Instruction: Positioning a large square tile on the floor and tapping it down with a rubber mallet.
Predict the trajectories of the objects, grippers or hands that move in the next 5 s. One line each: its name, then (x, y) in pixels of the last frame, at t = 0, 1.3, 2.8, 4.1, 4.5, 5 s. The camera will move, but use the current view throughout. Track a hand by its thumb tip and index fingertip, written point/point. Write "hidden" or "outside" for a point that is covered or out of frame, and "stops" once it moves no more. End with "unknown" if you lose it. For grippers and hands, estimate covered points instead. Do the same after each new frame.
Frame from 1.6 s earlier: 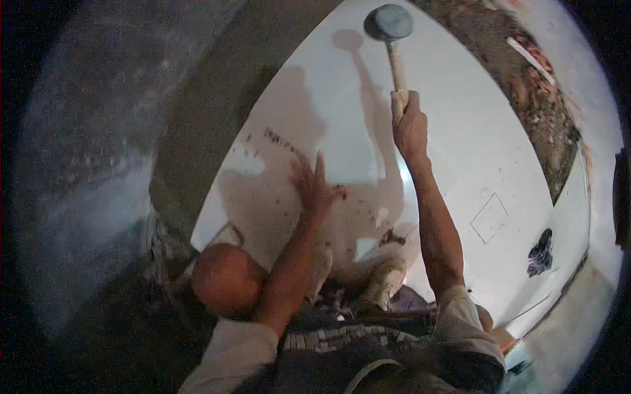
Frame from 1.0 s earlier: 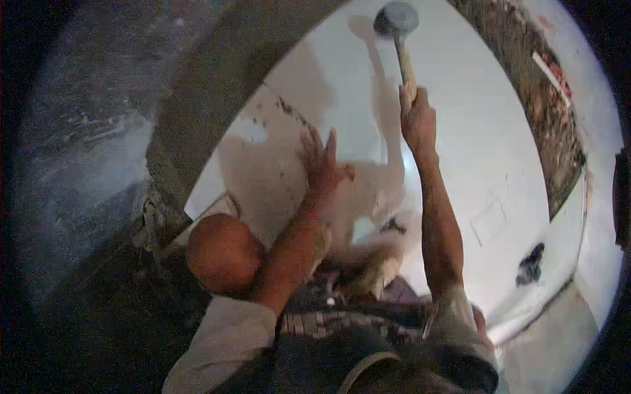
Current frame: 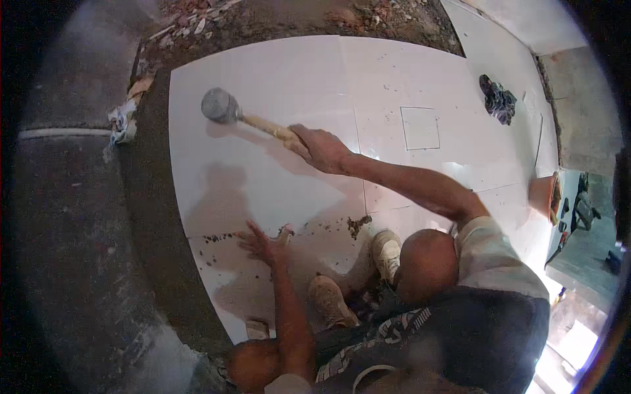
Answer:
rubber mallet with wooden handle: (243, 118) (274, 98) (271, 130) (250, 68) stops
left hand: (290, 227)/(248, 221) (265, 244)/(242, 229) (230, 193)/(200, 189) unknown
right hand: (293, 149)/(296, 135) (299, 114)/(308, 105) (278, 132)/(279, 130) (274, 50)/(279, 49) (271, 50)/(275, 47) (260, 45)/(260, 36)

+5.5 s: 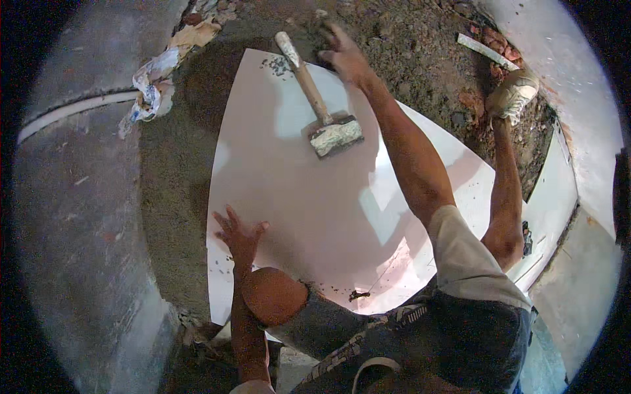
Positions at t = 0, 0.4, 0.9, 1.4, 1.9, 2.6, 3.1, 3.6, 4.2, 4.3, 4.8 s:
rubber mallet with wooden handle: (324, 115) (324, 115) (336, 125) (338, 168) (332, 175) (350, 172) (385, 166) (436, 193) (404, 199) (395, 186) (351, 165)
right hand: (318, 55)/(320, 30) (289, 40)/(298, 30) (334, 100)/(308, 102) (368, 185)/(373, 156) (349, 190)/(355, 164) (351, 189)/(357, 166) (377, 189)/(386, 171) (401, 203)/(416, 184) (384, 219)/(395, 201) (378, 210)/(388, 192) (369, 183)/(368, 160)

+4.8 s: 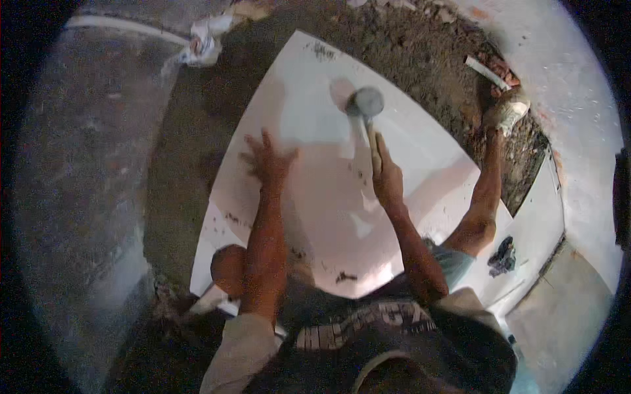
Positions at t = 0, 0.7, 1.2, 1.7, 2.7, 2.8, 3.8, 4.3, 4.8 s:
rubber mallet with wooden handle: (369, 120) (336, 170) (268, 154) (268, 154) (268, 154) (268, 154) (270, 203) (208, 192) (222, 177)
left hand: (298, 151)/(264, 128) (308, 151)/(266, 132) (311, 153)/(271, 135) (304, 161)/(263, 140) (312, 154)/(273, 137) (309, 158)/(271, 141) (283, 153)/(247, 141) (273, 163)/(235, 155) (274, 164)/(238, 155)
right hand: (375, 160)/(377, 141) (382, 177)/(379, 160) (242, 142)/(236, 140) (261, 103)/(256, 99) (246, 159)/(240, 150) (251, 155)/(244, 147) (370, 182)/(377, 166) (297, 153)/(293, 141) (298, 161)/(302, 148)

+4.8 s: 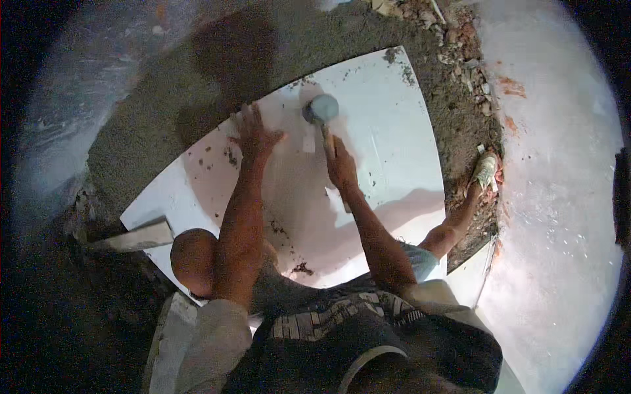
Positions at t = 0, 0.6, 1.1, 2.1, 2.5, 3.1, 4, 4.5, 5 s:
rubber mallet with wooden handle: (324, 126) (372, 145) (378, 118) (382, 146) (352, 149) (358, 136) (447, 135) (388, 177) (339, 188)
left hand: (287, 134)/(258, 103) (310, 137)/(292, 95) (319, 130)/(302, 90) (310, 152)/(290, 116) (311, 153)/(289, 119) (311, 160)/(290, 124) (339, 155)/(314, 115) (262, 128)/(269, 91) (255, 165)/(240, 128)
right hand: (327, 147)/(332, 137) (368, 152)/(374, 143) (354, 152)/(362, 145) (372, 168)/(379, 159) (353, 160)/(359, 146) (345, 176)/(353, 165) (384, 162)/(397, 153) (374, 191)/(378, 187) (381, 200)/(378, 210)

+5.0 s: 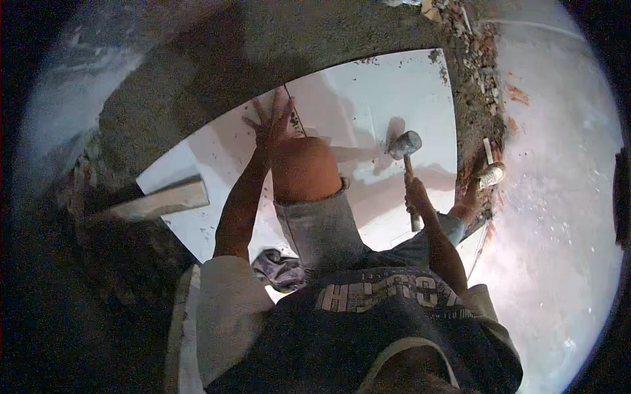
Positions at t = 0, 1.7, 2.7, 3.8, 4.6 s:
rubber mallet with wooden handle: (407, 160) (477, 173) (448, 137) (452, 108) (399, 145)
left hand: (303, 135)/(293, 98) (404, 174)/(414, 150) (317, 81)/(320, 45) (371, 108)/(378, 72) (369, 111)/(382, 78)
right hand: (411, 177)/(407, 186) (436, 200)/(443, 199) (407, 170)/(415, 169) (429, 141)/(432, 143) (382, 175)/(385, 175)

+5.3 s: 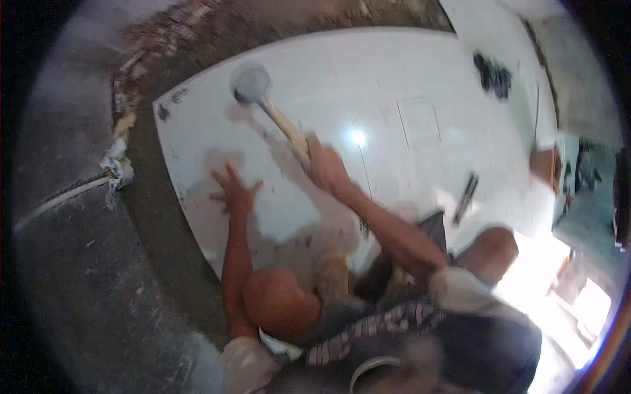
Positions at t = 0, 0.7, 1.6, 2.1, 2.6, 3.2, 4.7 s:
rubber mallet with wooden handle: (266, 105) (306, 141) (330, 121) (307, 157) (304, 154) (300, 121) (309, 113)
right hand: (296, 150)/(309, 142) (332, 174)/(339, 170) (347, 151)/(355, 140) (339, 185)/(350, 171) (346, 189)/(355, 183) (327, 162)/(340, 160) (324, 142)/(337, 142)

